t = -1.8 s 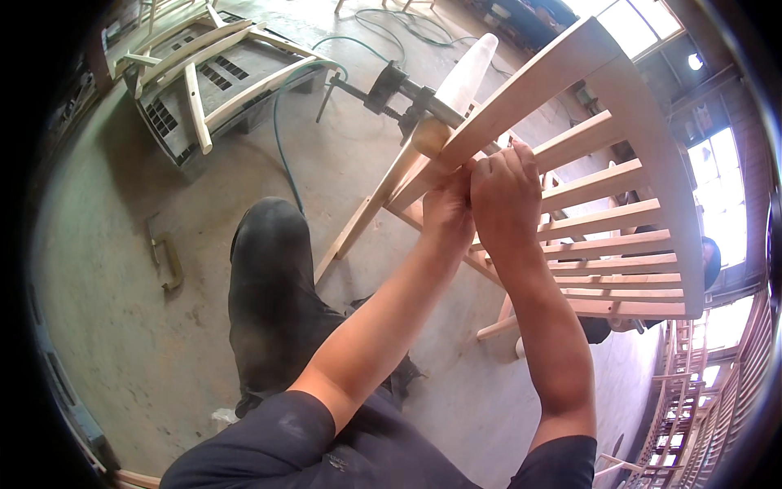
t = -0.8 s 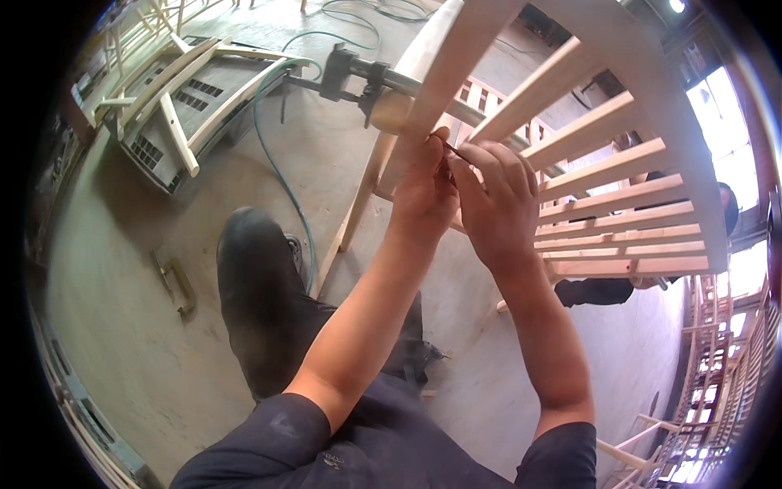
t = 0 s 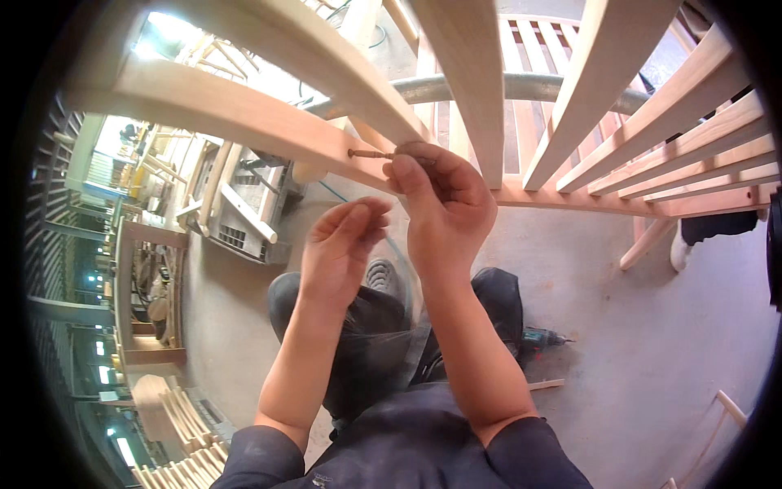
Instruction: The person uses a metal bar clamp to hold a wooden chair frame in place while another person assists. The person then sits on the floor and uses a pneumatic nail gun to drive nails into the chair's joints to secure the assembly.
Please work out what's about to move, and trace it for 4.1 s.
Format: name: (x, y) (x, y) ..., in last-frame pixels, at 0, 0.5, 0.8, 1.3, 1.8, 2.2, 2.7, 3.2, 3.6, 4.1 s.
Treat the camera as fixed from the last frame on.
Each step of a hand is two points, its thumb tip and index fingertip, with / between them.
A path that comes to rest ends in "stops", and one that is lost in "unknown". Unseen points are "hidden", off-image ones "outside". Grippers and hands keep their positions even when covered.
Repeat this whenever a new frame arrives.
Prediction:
long metal screwdriver bit: (385, 155) (400, 166) (385, 167) (412, 159) (392, 159) (386, 164) (386, 157) (404, 146) (412, 152) (405, 145)
left hand: (356, 212)/(372, 201) (345, 212)/(354, 202) (309, 206)/(313, 198) (278, 204)/(274, 191) (274, 168)/(267, 141) (264, 168)/(265, 149) (291, 172)/(287, 148) (304, 172)/(305, 148) (290, 171)/(293, 146) (289, 168)/(293, 146)
right hand: (406, 161)/(410, 151) (417, 182)/(426, 168) (398, 181)/(405, 167) (418, 172)/(432, 157) (399, 173)/(410, 159) (386, 171)/(399, 160) (396, 159)/(393, 157) (390, 139)/(385, 158) (387, 141)/(388, 136) (384, 144)/(391, 130)

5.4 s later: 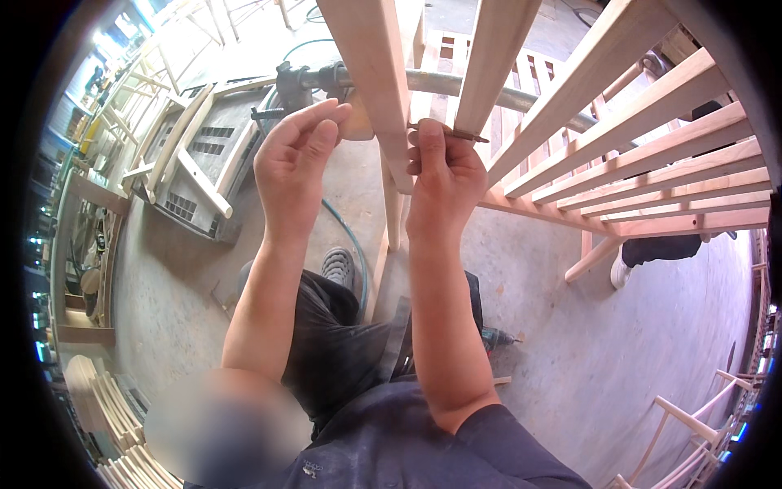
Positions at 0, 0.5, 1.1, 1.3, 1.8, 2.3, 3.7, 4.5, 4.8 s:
long metal screwdriver bit: (451, 132) (453, 127) (429, 114) (432, 113) (393, 73) (452, 119) (459, 135) stops
yellow and black pneumatic angle driver: (474, 421) (474, 421) (474, 421) (474, 421) (474, 421) (462, 412) (558, 368) (499, 229) (493, 228)
left hand: (331, 124)/(334, 104) (335, 124)/(334, 104) (413, 111)/(415, 90) (411, 111)/(415, 97) (355, 71)/(375, 64) (430, 119)/(433, 116) (427, 125)/(424, 125) (432, 125)/(450, 104) (422, 122)/(445, 100)
right hand: (434, 122)/(420, 131) (427, 120)/(416, 127) (401, 123)/(396, 135) (399, 120)/(398, 127) (499, 363)/(502, 358) (450, 411)/(456, 413) (543, 359)/(562, 344) (481, 215)/(510, 226) (489, 210)/(502, 229)

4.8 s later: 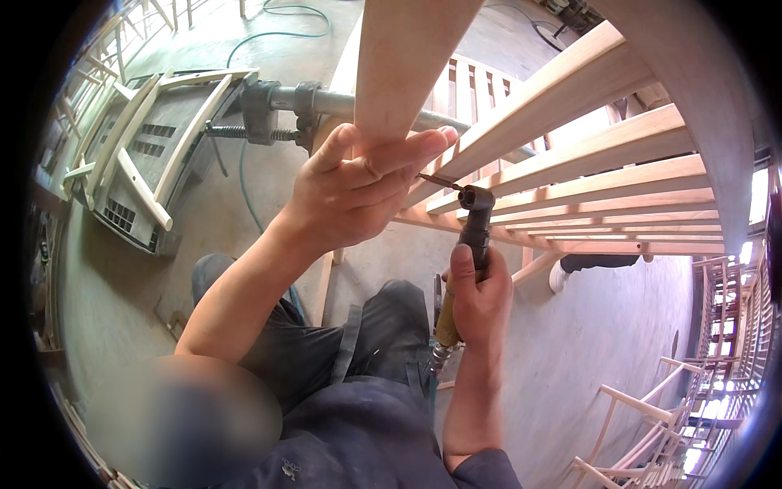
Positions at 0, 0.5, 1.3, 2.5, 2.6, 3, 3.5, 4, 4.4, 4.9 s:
long metal screwdriver bit: (437, 181) (442, 187) (425, 178) stops
left hand: (402, 161)/(431, 142) (404, 167)/(428, 149) (430, 257)/(433, 242) (481, 204)/(486, 217) (478, 205)/(483, 216) (472, 207)/(470, 214) (427, 174)/(428, 177) stops
right hand: (457, 247)/(463, 260) (462, 251)/(456, 260) (448, 242)/(451, 248) (458, 241)/(460, 231) (447, 264)/(451, 251) (422, 276)/(434, 261) (419, 281)/(435, 264) (420, 283)/(435, 265) (422, 283)/(435, 261) (412, 278)/(426, 266)

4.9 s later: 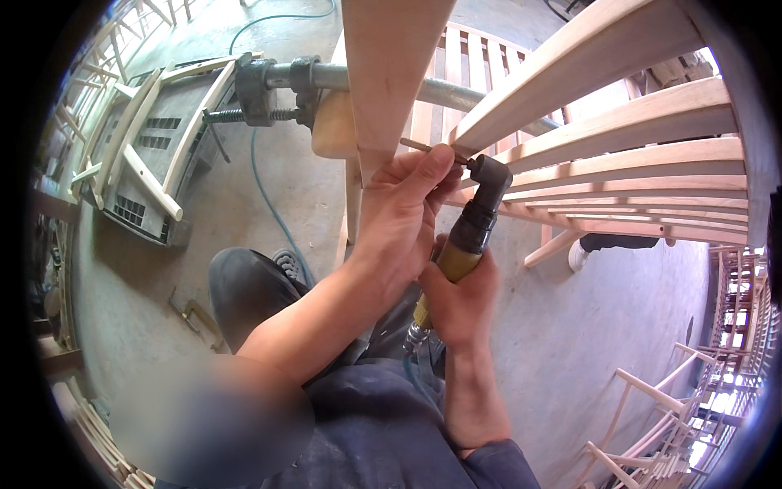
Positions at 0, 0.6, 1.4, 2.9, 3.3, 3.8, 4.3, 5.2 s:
left hand: (438, 153)/(445, 157) (473, 184)/(473, 188) (503, 235)/(492, 235) (471, 231)/(464, 225) (421, 150)/(438, 150) (421, 133)/(442, 133) stops

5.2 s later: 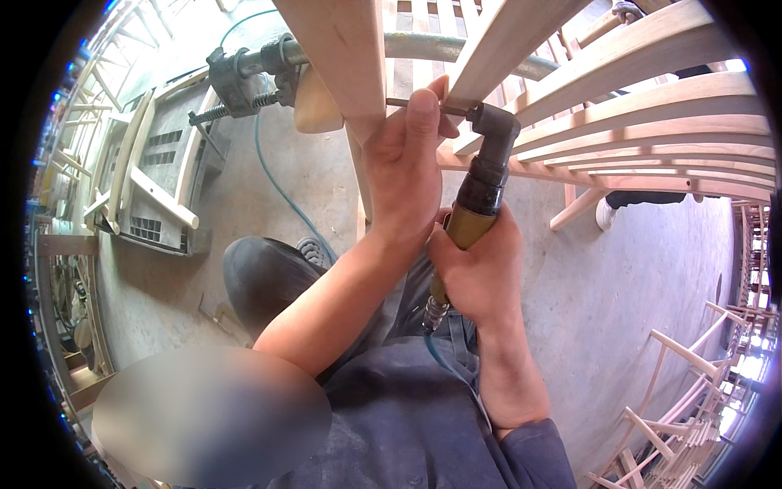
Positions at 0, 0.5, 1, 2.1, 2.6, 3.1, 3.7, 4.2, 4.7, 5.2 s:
long metal screwdriver bit: (433, 108) (436, 107) (431, 109) (416, 173) (393, 216) (384, 240) (424, 244) (416, 162) (382, 121) (407, 110)
yellow and black pneumatic angle driver: (473, 213) (475, 212) (481, 211) (495, 243) (463, 267) (527, 347) stops
left hand: (425, 101)/(449, 93) (420, 98)/(451, 94) (414, 95)/(443, 91) (434, 170)/(441, 162) (389, 212)/(395, 207) (391, 239)/(387, 238) (397, 234)/(413, 230) (315, 195)/(254, 164) (292, 57)/(272, 75) (350, 73)/(305, 87)
right hand: (442, 230)/(457, 219) (443, 230)/(460, 217) (449, 231)/(462, 213) (459, 261)/(470, 239) (447, 288)/(442, 268) (523, 345)/(530, 345) (467, 291)/(471, 268) (420, 167)/(412, 160) (381, 124)/(380, 124) (397, 101)/(380, 120)

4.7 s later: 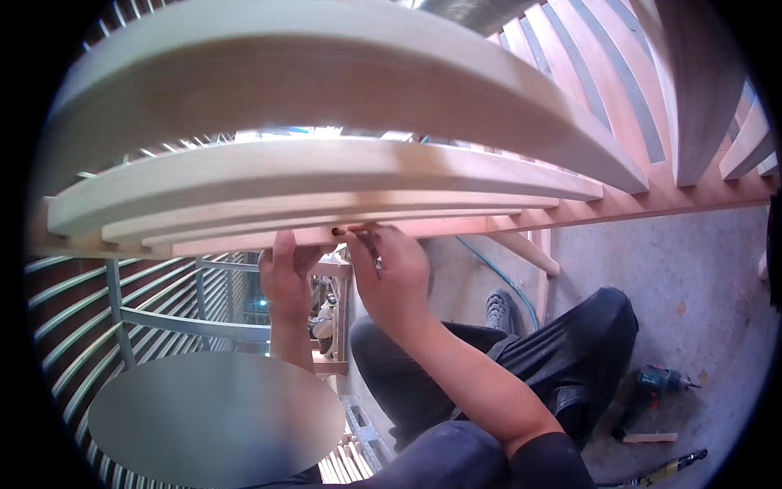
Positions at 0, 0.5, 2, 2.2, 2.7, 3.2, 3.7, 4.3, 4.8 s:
long metal screwdriver bit: (358, 233) (381, 213) (392, 195) (392, 198) (378, 198) (368, 203) hidden hidden hidden
left hand: (280, 233)/(307, 221) (313, 221)/(334, 216) (377, 196)/(390, 191) (372, 199)/(384, 196) (373, 194)/(376, 202) (357, 209)/(364, 190) (357, 198)/(357, 184) (363, 195)/(375, 184) (361, 203)/(362, 193)
right hand: (350, 239)/(360, 235) (364, 214)/(373, 226) (388, 201)/(412, 206) (388, 192)/(418, 203) (375, 195)/(389, 206) (367, 206)/(379, 201) (346, 228)/(342, 214) (354, 211)/(364, 216) (357, 215)/(360, 217)

